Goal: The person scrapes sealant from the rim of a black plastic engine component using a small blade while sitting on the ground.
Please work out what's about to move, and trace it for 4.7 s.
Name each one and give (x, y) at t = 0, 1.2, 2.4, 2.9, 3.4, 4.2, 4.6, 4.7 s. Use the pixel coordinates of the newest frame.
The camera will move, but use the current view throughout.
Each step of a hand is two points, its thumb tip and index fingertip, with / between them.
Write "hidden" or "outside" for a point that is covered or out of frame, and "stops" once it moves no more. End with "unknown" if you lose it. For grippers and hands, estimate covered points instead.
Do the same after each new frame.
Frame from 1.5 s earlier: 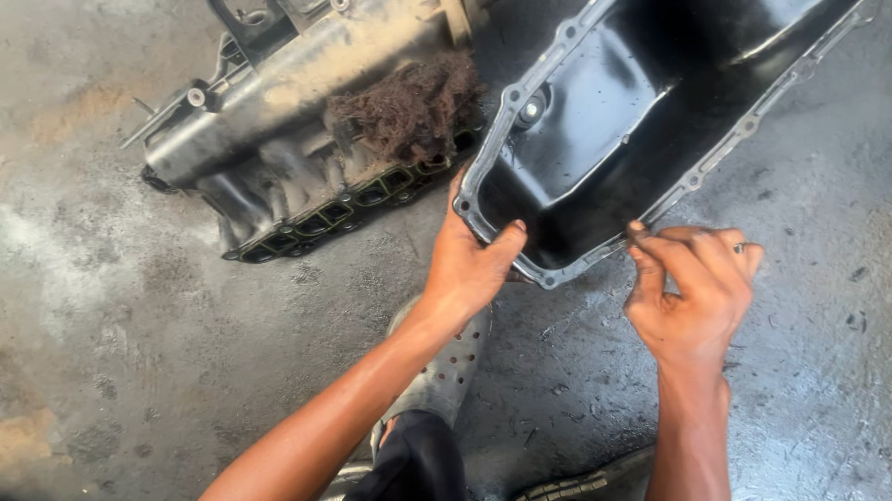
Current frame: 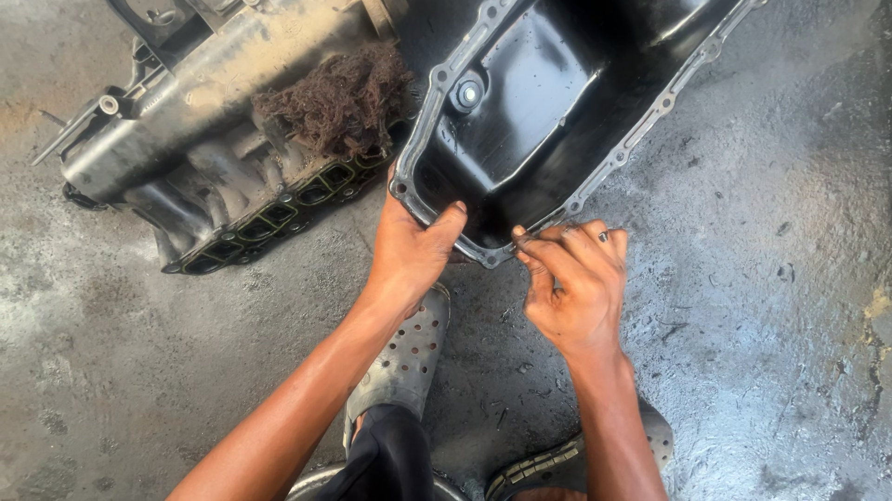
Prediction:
small scraper blade: (516, 246) (525, 251) (568, 221) (568, 222) (578, 224) (566, 227) (603, 236) (613, 249)
left hand: (461, 205)/(438, 153) (468, 206)/(444, 151) (466, 207)/(437, 149) (465, 211)/(436, 154) (471, 211)/(439, 148) (468, 212)/(433, 150) (466, 217)/(411, 174) (467, 230)/(404, 196)
right hand: (524, 250)/(520, 237) (521, 257)/(534, 255) (587, 215)/(586, 217) (580, 222)/(574, 221) (587, 227)/(593, 220) (578, 235)/(577, 223) (602, 247)/(595, 239) (615, 258)/(607, 245)

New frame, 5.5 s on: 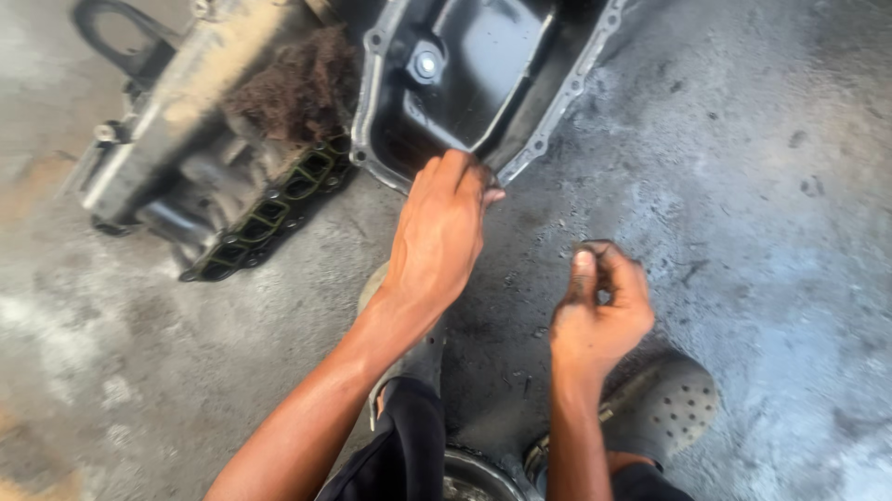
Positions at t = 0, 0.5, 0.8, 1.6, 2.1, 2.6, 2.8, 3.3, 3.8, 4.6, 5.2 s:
black oil pan: (502, 35) (502, 35) (502, 35) (502, 35) (502, 35) (502, 35) (500, 36) (506, 24) (511, 24) (520, 27) (520, 28)
small scraper blade: (581, 250) (590, 248) (589, 247) (588, 244) (593, 240) (526, 191) (496, 202) (484, 216) (496, 205) (486, 226) (446, 247)
left hand: (499, 195)/(484, 188) (504, 230)/(509, 194) (477, 210)/(493, 195) (541, 190)/(528, 177) (497, 281)/(502, 274) (422, 235)/(424, 233) (418, 215)/(427, 218) (420, 210)/(427, 211) (424, 209)/(429, 209) stops
right hand: (585, 258)/(586, 247) (589, 255)/(595, 242) (586, 253)/(593, 241) (585, 250)/(593, 240) (592, 245)/(601, 231) (539, 198)/(535, 181) (515, 208)/(509, 197) (505, 225)/(498, 200) (508, 222)/(507, 200) (499, 218)/(499, 205) (477, 254)/(463, 228)

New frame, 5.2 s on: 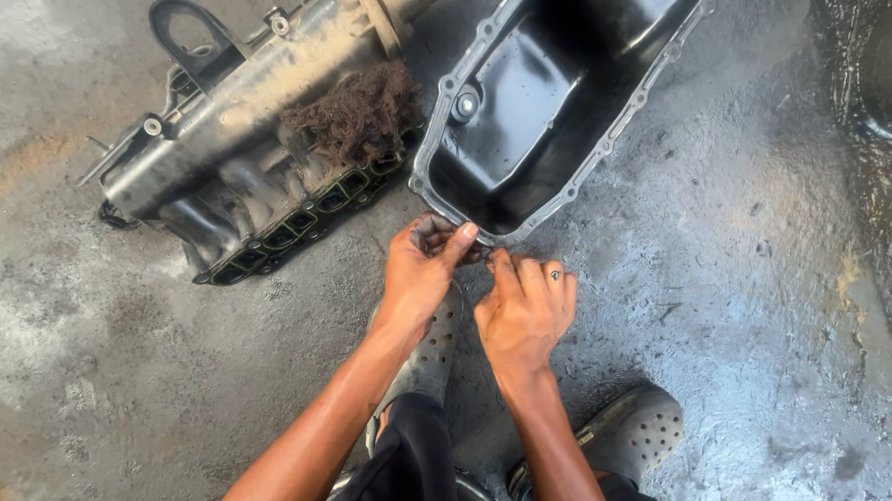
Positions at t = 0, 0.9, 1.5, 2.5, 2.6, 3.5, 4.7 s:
small scraper blade: (489, 260) (515, 253) (511, 251) (515, 240) (521, 237) (511, 254) (513, 240)
right hand: (516, 269)/(507, 244) (534, 268)/(533, 240) (515, 254)/(525, 241) (519, 252)/(527, 236) (523, 251)/(531, 236) (515, 264)/(523, 250) (517, 253)/(520, 236)

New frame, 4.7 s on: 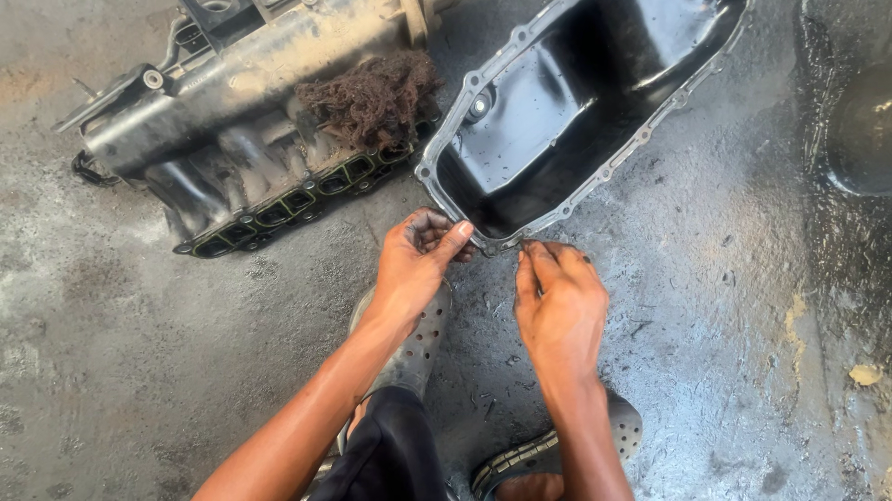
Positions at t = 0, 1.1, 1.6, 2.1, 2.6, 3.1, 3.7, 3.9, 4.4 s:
small scraper blade: (523, 246) (565, 290) (569, 291) (567, 291) (568, 291) (568, 291) (591, 319) (577, 316) (583, 316)
left hand: (466, 227)/(461, 234) (488, 242)/(501, 223) (505, 245)/(513, 213) (495, 224)/(496, 206) (490, 199)/(496, 188) (500, 140)/(503, 127) (532, 243)/(527, 215) (522, 232)/(514, 212) (492, 227)/(502, 218)
right hand: (526, 259)/(530, 242) (564, 299)/(572, 287) (568, 301)/(576, 290) (566, 301)/(574, 291) (567, 300)/(575, 291) (568, 301)/(574, 294) (605, 300)/(612, 292) (589, 297)/(597, 289) (593, 296)/(598, 290)

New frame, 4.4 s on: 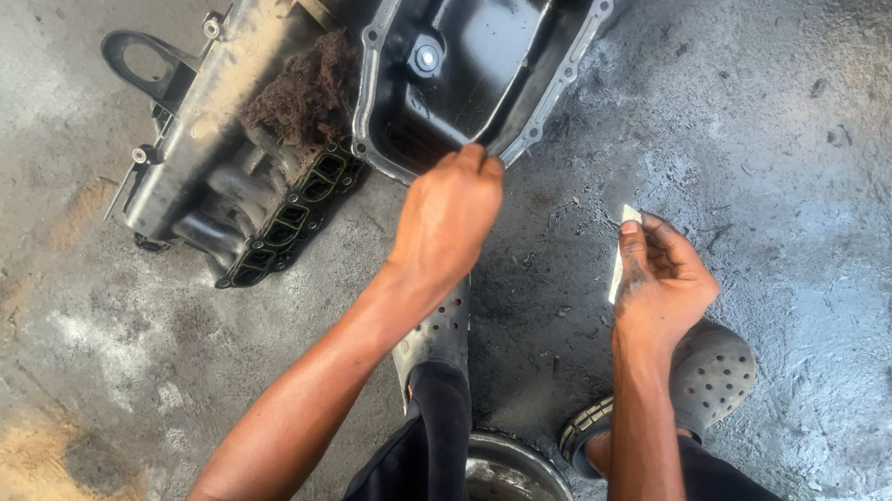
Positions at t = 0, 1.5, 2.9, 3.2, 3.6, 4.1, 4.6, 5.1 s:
black oil pan: (495, 25) (495, 25) outside stops
small scraper blade: (622, 253) (552, 154) (503, 167) (492, 180) (487, 188) (503, 153) (497, 176) (475, 190)
left hand: (467, 186)/(477, 172) (430, 204)/(426, 202) (398, 161)/(393, 164) stops
right hand: (627, 226)/(637, 217) (559, 160)/(563, 148) (530, 171)/(517, 144) (524, 183)/(509, 153) (517, 203)/(505, 160) (509, 199)/(494, 175) (518, 185)/(500, 165) (504, 189)/(489, 170)

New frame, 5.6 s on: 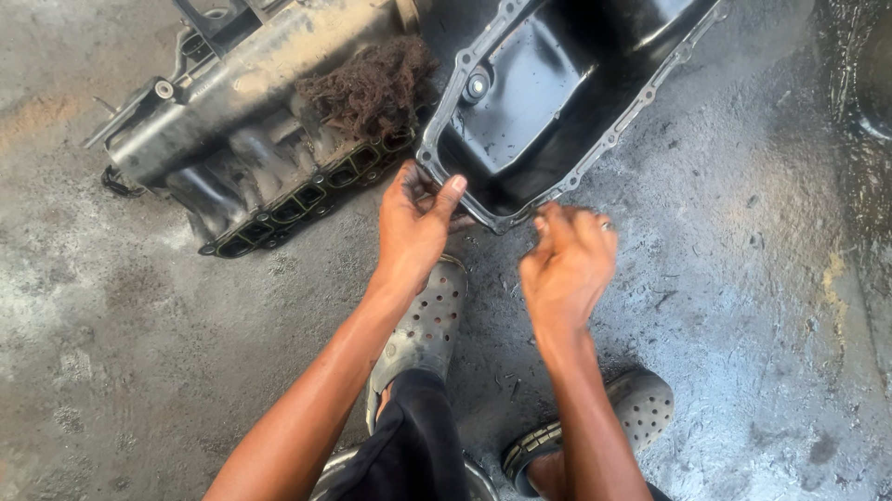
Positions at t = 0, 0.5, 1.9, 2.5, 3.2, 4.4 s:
black oil pan: (574, 67) (574, 69) (556, 65) (569, 89) (569, 88) (578, 89)
small scraper blade: (538, 214) (545, 210) (555, 222) (597, 220) (583, 239) (585, 230)
left hand: (457, 179)/(449, 175) (458, 181)/(450, 179) (463, 193)/(454, 188) (515, 230)/(510, 219) (514, 227)/(509, 213) (537, 264)/(513, 234)
right hand: (549, 234)/(541, 213) (552, 235)/(542, 212) (557, 227)/(559, 211) (604, 222)/(607, 211) (596, 241)/(595, 222) (594, 236)/(595, 221)

